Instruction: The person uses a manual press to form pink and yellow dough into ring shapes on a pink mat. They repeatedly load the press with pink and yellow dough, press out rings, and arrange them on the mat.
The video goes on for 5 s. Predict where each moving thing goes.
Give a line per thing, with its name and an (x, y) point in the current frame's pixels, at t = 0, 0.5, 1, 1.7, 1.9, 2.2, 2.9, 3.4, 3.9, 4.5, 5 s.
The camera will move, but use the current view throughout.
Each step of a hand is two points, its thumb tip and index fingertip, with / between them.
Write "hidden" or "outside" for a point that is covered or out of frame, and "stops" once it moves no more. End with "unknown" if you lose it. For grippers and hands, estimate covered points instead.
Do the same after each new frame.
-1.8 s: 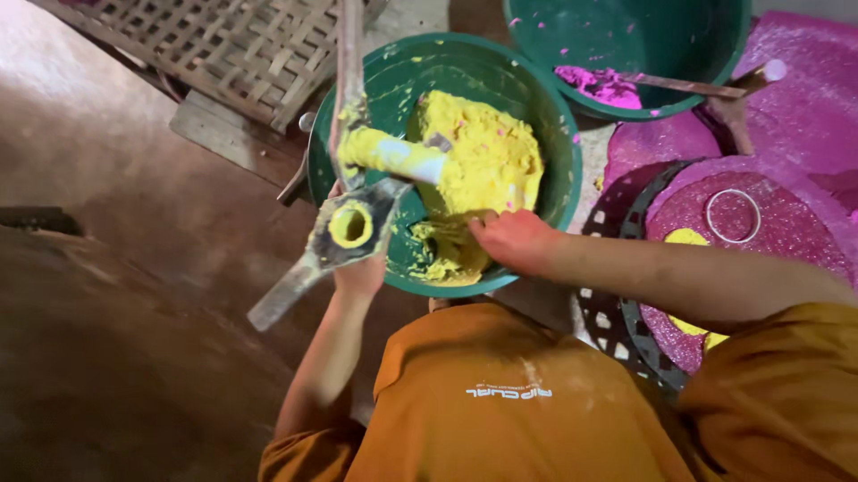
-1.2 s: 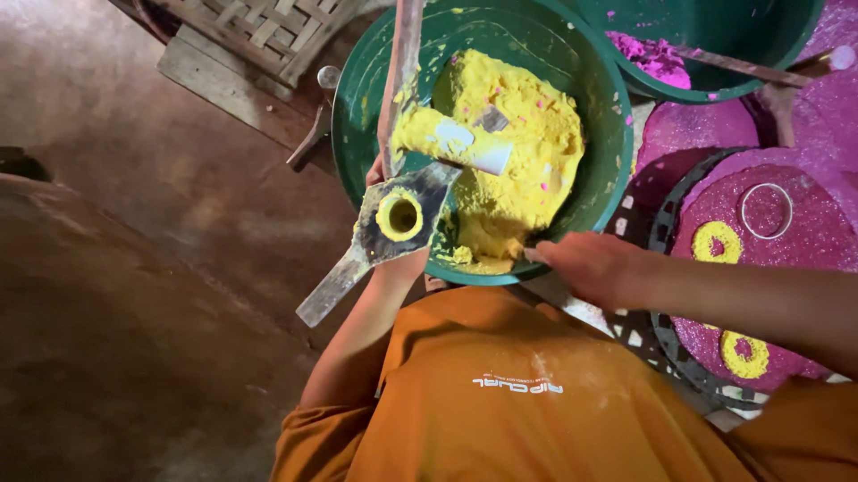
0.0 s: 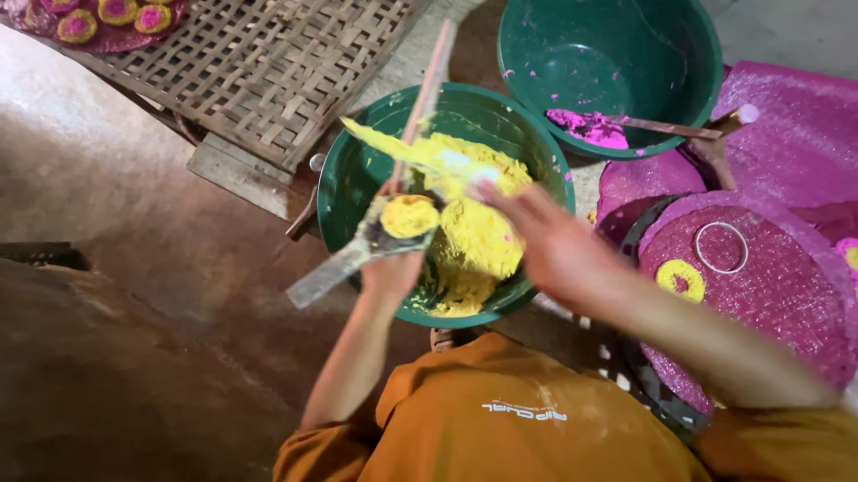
wooden hand press with brass barrel: (408, 201) (403, 188) (394, 164) (393, 169) (408, 186) (422, 212) (376, 189) (363, 163) (461, 228) (709, 425) (783, 365)
wooden spatula with yellow dough: (436, 163) (435, 179) (445, 185) (450, 225) (483, 212) (495, 217) (460, 213) (448, 218) (501, 274) stops
round black tray with pink mat: (737, 305) (737, 305) (737, 305) (737, 305) (737, 305) (737, 305) (737, 305) (737, 305) (737, 305) (737, 305) (754, 322)
left hand: (431, 217)/(403, 183) (429, 220)/(401, 175) (409, 182)/(379, 141) (406, 182)/(395, 152) (421, 199)/(372, 140) (444, 234)/(440, 185) (395, 209)/(376, 173) (388, 195)/(365, 145) (467, 277)/(485, 246) (658, 404)/(687, 357) (696, 352)/(708, 326)
right hand: (533, 244)/(478, 187) (502, 225)/(481, 238) (499, 236)/(483, 199) (486, 251)/(468, 219) (523, 214)/(503, 206) (481, 238)/(468, 222) (528, 233)/(507, 211) (481, 250)/(470, 231) (552, 262)/(566, 190) (788, 480)/outside outside/(782, 397)

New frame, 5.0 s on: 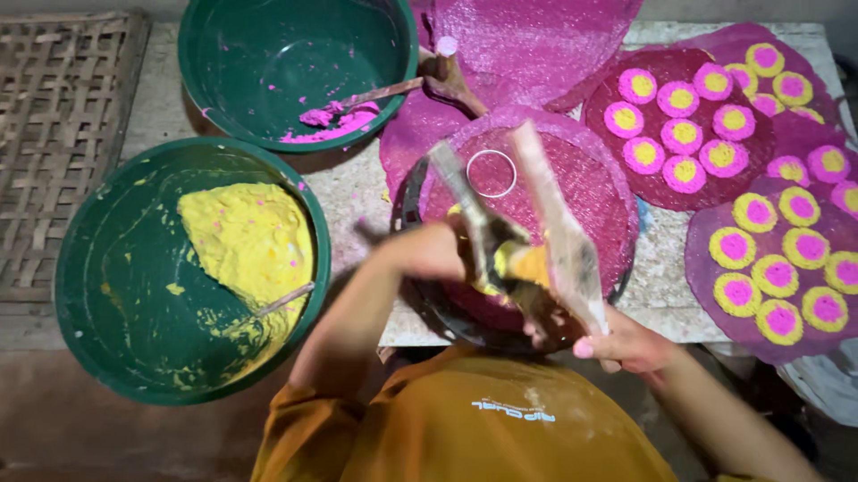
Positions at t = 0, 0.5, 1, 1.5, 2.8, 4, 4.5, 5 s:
wooden hand press with brass barrel: (526, 261) (626, 244) (581, 237) (475, 291) (451, 224) (598, 240) (646, 257) (660, 264)
thin white ring mold: (491, 173) (491, 173) (427, 236) (465, 264) stops
round black tray with pink mat: (516, 225) (503, 229) (488, 226) (488, 226) (488, 226) (489, 233) (506, 231) (523, 245)
left hand: (472, 282)/(483, 248) (429, 217)/(415, 197) (431, 303)/(430, 260) (365, 210)/(414, 183) (352, 174)/(366, 172) (397, 260)/(375, 229) (450, 276)/(438, 220) (435, 275)/(442, 262)
right hand: (584, 348)/(545, 284) (624, 338)/(591, 284) (578, 331)/(555, 272) (549, 314)/(494, 341) (489, 233)/(506, 268) (665, 286)/(582, 277) (706, 319)/(614, 295) (710, 328)/(633, 297)

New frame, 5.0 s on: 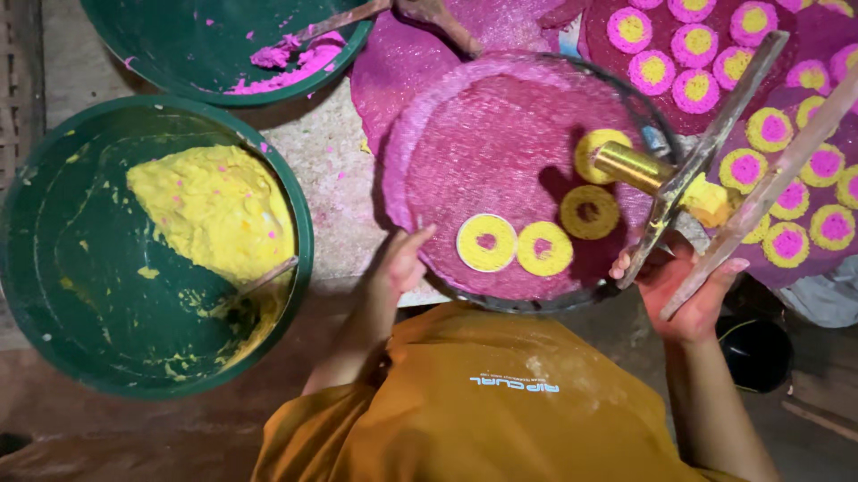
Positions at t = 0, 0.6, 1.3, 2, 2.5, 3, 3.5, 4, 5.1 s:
wooden hand press with brass barrel: (690, 194) (683, 195) (654, 187) (443, 187) (427, 181) (417, 193) (582, 151) (676, 182) (495, 169)
thin white ring mold: (487, 242) (487, 242) (416, 208) (407, 219) (407, 219) (407, 215) (406, 210) (483, 178) (471, 190)
round black tray with pink mat: (526, 181) (482, 168) stops
left hand: (430, 226)/(435, 209) (450, 259)/(395, 208) (435, 241)/(401, 171) (281, 138)/(322, 138) (298, 148)/(321, 152) (287, 155)/(309, 160) (420, 250)/(399, 171) (477, 217)/(481, 132) (370, 111)/(401, 133)
right hand: (749, 265)/(655, 232) (743, 267)/(644, 232) (720, 254)/(629, 225) (498, 180)/(513, 235) (469, 187)/(490, 195) (463, 193)/(481, 225) (667, 174)/(604, 199) (756, 226)/(655, 227) (534, 171)/(556, 201)

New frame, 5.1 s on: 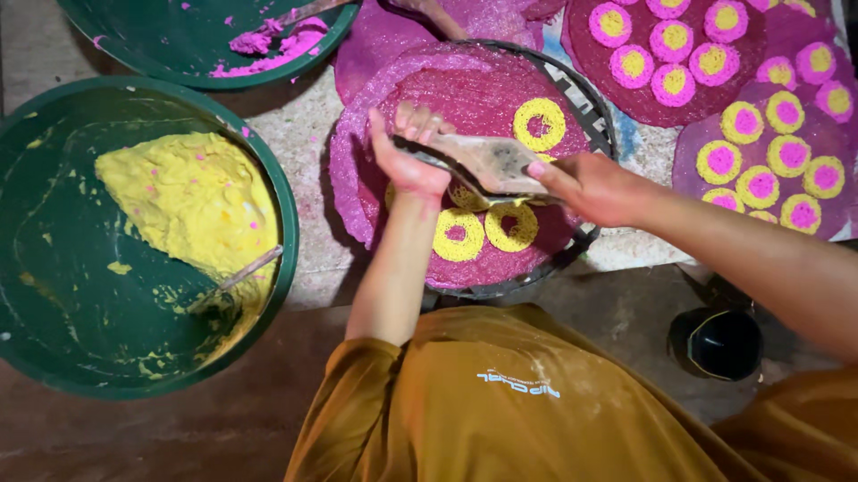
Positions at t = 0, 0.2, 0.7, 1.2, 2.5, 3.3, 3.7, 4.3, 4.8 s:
wooden hand press with brass barrel: (493, 166) (494, 151) (494, 167) (654, 171) outside (24, 407) (56, 393) (46, 409) (27, 425)
wooden spatula with yellow dough: (241, 277) (241, 277) (241, 277) (241, 277) (241, 277) (251, 267) (257, 261) (247, 310) (257, 316)
thin white ring mold: (469, 187) (469, 187) (475, 187) (480, 187) (396, 130) stops
left hand: (369, 109)/(401, 131) (375, 95)/(402, 119) (381, 106)/(406, 128) (489, 220)/(479, 140) outside (67, 397)/(63, 378) (95, 379)/(89, 360) (53, 397)/(44, 371) (3, 424)/outside
right hand: (533, 167)/(552, 198) (532, 159)/(553, 170) (537, 172)/(551, 192) (725, 207)/(654, 217) outside (212, 318)/(207, 308) (228, 268)/(244, 262) (238, 329)/(208, 323) (225, 330)/(200, 329)

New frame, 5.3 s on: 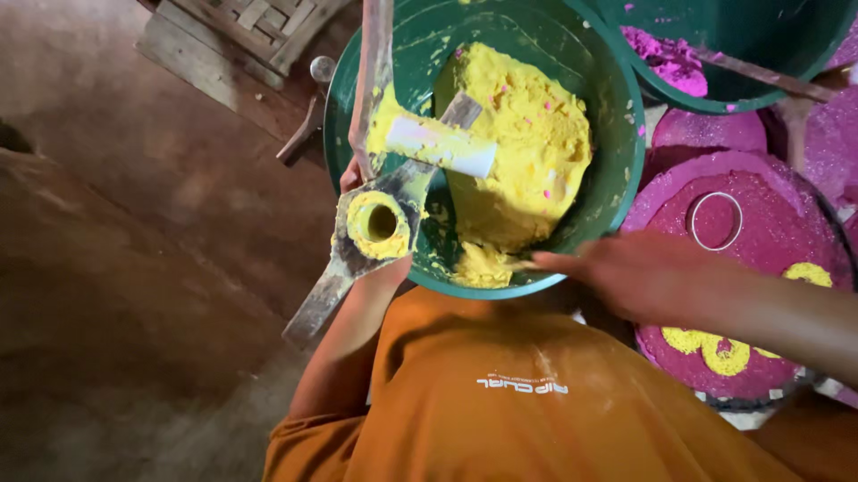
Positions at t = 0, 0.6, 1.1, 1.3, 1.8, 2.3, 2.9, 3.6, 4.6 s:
wooden hand press with brass barrel: (378, 195) (374, 188) (379, 175) (377, 177) (375, 182) (383, 172) (379, 178) (375, 177) (383, 176)
wooden spatula with yellow dough: (526, 265) (565, 283) (535, 273) (527, 260) (504, 250) (489, 222) (489, 211) (488, 196) (491, 226)
left hand: (365, 177)/(371, 142) (389, 182)/(371, 143) (407, 187)/(385, 148) (409, 185)/(385, 146) (398, 177)/(372, 138) (412, 182)/(382, 144) (413, 180)/(382, 147) (409, 181)/(368, 141) (417, 179)/(372, 136)
right hand: (604, 274)/(544, 261) (677, 324)/(599, 277) (646, 319)/(578, 265) (609, 299)/(555, 248) (557, 277)/(517, 241) (541, 244)/(512, 219) (493, 165)/(495, 162) (544, 204)/(507, 190) (533, 246)/(509, 224)

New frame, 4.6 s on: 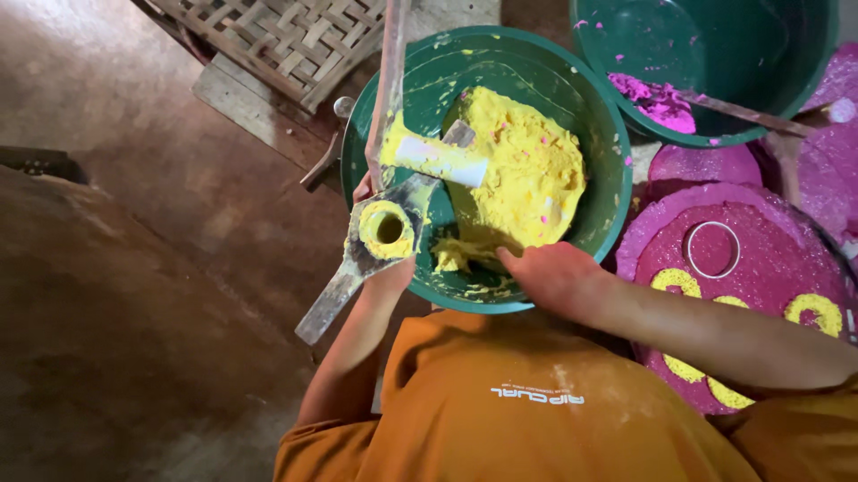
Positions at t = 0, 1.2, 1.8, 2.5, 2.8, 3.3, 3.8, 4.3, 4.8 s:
wooden hand press with brass barrel: (387, 204) (479, 215) (461, 197) (474, 157) (436, 127) (505, 199) (494, 195) (455, 155) (481, 147)
wooden spatula with yellow dough: (485, 252) (543, 251) (575, 249) (560, 213) (551, 230) (551, 223) (554, 229) (559, 195) (556, 208)
left hand: (417, 206)/(379, 169) (493, 235)/(493, 188) (479, 206)/(458, 164) (495, 176)/(473, 136) (490, 166)/(445, 117) (514, 228)/(505, 155) (491, 221)/(489, 156) (471, 172)/(455, 124) (494, 170)/(482, 122)
right hand: (525, 271)/(503, 251) (595, 277)/(547, 242) (675, 316)/(611, 247) (582, 241)/(565, 200) (574, 256)/(559, 218) (583, 243)/(560, 227) (607, 261)/(596, 246) (606, 246)/(589, 195) (564, 238)/(560, 198)

